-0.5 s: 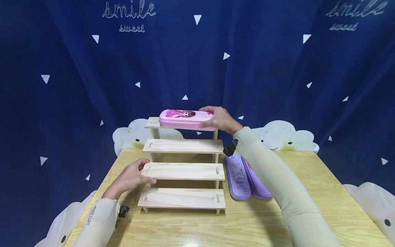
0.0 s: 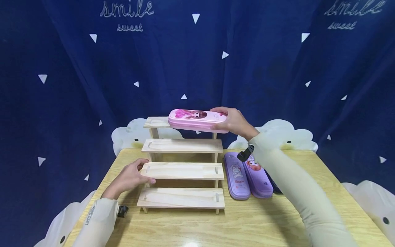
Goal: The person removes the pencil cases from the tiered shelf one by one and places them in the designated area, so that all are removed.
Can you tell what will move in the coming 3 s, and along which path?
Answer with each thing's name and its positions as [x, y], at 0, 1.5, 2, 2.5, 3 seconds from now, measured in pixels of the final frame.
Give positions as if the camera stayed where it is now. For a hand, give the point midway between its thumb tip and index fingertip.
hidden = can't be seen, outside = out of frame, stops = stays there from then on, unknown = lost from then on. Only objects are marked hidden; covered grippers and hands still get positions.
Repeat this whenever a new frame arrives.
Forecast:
pink pencil case: [198, 119] [300, 133] [300, 156] [290, 162] [287, 163]
right hand: [212, 119] [313, 139] [312, 162] [303, 167] [298, 169]

